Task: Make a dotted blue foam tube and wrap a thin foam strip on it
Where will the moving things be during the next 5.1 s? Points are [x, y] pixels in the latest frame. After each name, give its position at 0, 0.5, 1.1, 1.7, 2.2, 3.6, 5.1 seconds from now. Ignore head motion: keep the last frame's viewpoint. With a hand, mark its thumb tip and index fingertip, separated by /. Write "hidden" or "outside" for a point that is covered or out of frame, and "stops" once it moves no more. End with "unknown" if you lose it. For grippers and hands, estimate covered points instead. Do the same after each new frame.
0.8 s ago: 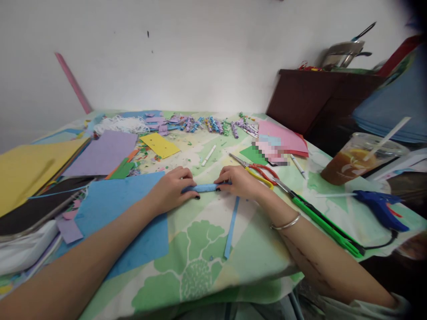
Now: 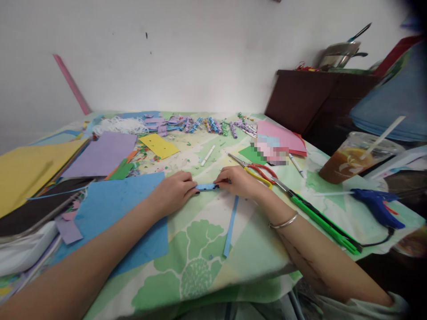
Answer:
blue foam piece with punched holes: [206, 188] [206, 188] [207, 189] [205, 192] [189, 167] [217, 186] [217, 188]
left hand: [198, 190]/[197, 189] [199, 189]/[197, 188] [200, 191]/[194, 190] [195, 193]/[191, 196] [189, 168]/[170, 143] [221, 188]/[224, 198] [221, 189]/[226, 195]
right hand: [220, 185]/[214, 187] [219, 188]/[216, 188] [210, 195]/[217, 190] [209, 196]/[213, 192] [209, 179]/[206, 188] [224, 165]/[213, 164] [227, 163]/[227, 157]

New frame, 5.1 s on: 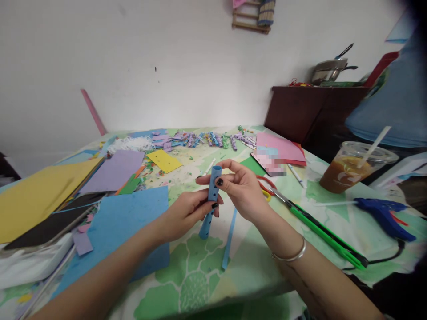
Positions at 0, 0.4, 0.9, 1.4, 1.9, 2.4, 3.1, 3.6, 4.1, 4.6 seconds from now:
left hand: [216, 201]/[222, 207] [216, 204]/[223, 216] [219, 207]/[224, 213] [223, 206]/[222, 211] [216, 195]/[225, 208] [216, 193]/[212, 209] [218, 195]/[213, 212] [218, 195]/[213, 210] [219, 196]/[213, 213] [214, 201]/[220, 198]
right hand: [216, 179]/[219, 172] [222, 181]/[222, 178] [223, 176]/[228, 176] [221, 174]/[226, 169] [223, 172]/[227, 167] [216, 175]/[222, 173] [215, 180]/[220, 174] [214, 178]/[221, 175] [221, 170]/[218, 167] [216, 176]/[214, 174]

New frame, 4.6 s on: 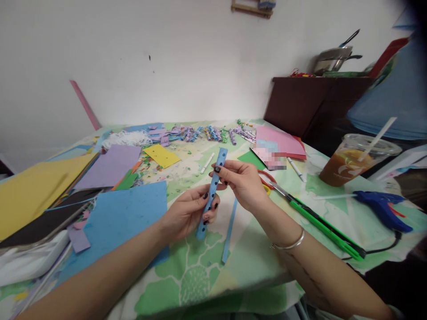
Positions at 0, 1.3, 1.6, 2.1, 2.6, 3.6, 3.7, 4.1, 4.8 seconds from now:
blue foam piece with punched holes: [212, 192] [221, 181] [219, 179] [217, 174] [220, 175] [222, 178] stops
left hand: [213, 196]/[219, 193] [219, 201]/[226, 204] [219, 201]/[223, 209] [219, 198]/[214, 210] [217, 206]/[211, 219] [221, 207]/[214, 219] [222, 208]/[215, 220] [223, 212]/[216, 223] [222, 210]/[221, 219]
right hand: [215, 170]/[213, 168] [226, 162]/[224, 161] [224, 162]/[219, 160] [211, 179]/[211, 171] [225, 167]/[215, 160] [231, 158]/[227, 157] [231, 159]/[227, 157] [230, 161]/[229, 161] [229, 161]/[228, 151]

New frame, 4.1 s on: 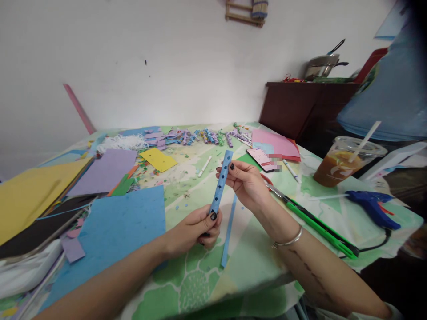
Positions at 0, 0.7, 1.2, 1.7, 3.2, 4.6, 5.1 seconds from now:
blue foam piece with punched holes: [221, 183] [220, 182] [222, 193] [221, 193] [221, 193] [220, 198] [221, 202]
left hand: [222, 215]/[215, 227] [220, 213]/[220, 222] [222, 225]/[232, 214] [220, 216]/[227, 220] [219, 215]/[229, 215] [220, 220]/[226, 223] [220, 225]/[225, 229]
right hand: [227, 164]/[226, 165] [226, 164]/[225, 155] [228, 164]/[227, 154] [228, 164]/[227, 154] [229, 161]/[228, 146] [226, 166]/[225, 154] [229, 167]/[226, 156]

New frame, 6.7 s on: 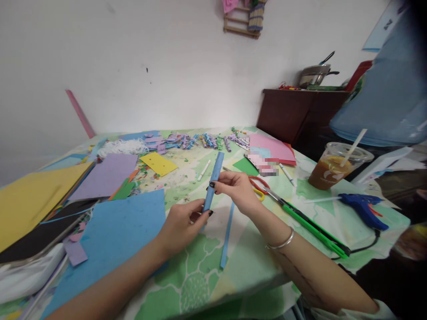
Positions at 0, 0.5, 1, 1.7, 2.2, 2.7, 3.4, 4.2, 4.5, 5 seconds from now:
blue foam piece with punched holes: [213, 184] [208, 203] [203, 215] [209, 215] [213, 204] [213, 201] [210, 200] [209, 207] stops
left hand: [211, 213]/[213, 210] [208, 204]/[214, 203] [205, 211]/[207, 211] [215, 216]/[210, 214] [212, 212]/[211, 213] [210, 210]/[211, 208] [215, 208]/[208, 201] [213, 229]/[212, 213] [212, 228]/[213, 216] [208, 236]/[212, 218]
right hand: [211, 187]/[211, 182] [208, 195]/[202, 188] [205, 206]/[196, 198] [214, 178]/[216, 181] [220, 188]/[220, 183] [221, 195]/[220, 184] [218, 181]/[214, 166] [213, 184]/[208, 165] stops

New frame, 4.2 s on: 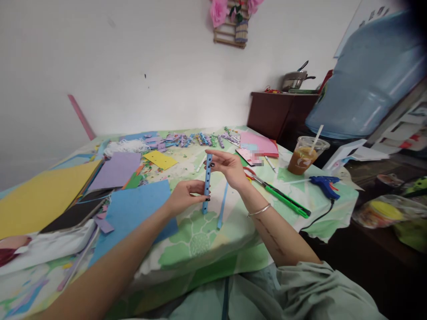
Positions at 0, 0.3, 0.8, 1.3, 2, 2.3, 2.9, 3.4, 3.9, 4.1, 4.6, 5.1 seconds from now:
blue foam piece with punched holes: [207, 183] [206, 183] [207, 183] [208, 184] [212, 182] [215, 179] [216, 174] stops
left hand: [212, 199]/[210, 190] [211, 198]/[211, 192] [207, 205]/[210, 194] [206, 211]/[205, 204] [207, 211]/[208, 200] [206, 204]/[202, 200] [210, 198]/[205, 193] [211, 195]/[213, 194] [208, 190]/[210, 183] [205, 190]/[210, 183] [203, 190]/[208, 181] [210, 194]/[211, 181]
right hand: [210, 165]/[206, 152] [209, 164]/[206, 152] [209, 165]/[206, 152] [210, 166]/[207, 153] [220, 163]/[219, 148] [224, 160]/[225, 145] [224, 157]/[226, 144] [225, 157]/[228, 145] [223, 157]/[226, 145] [224, 156]/[226, 144] [224, 156]/[226, 144] [225, 156]/[230, 140]

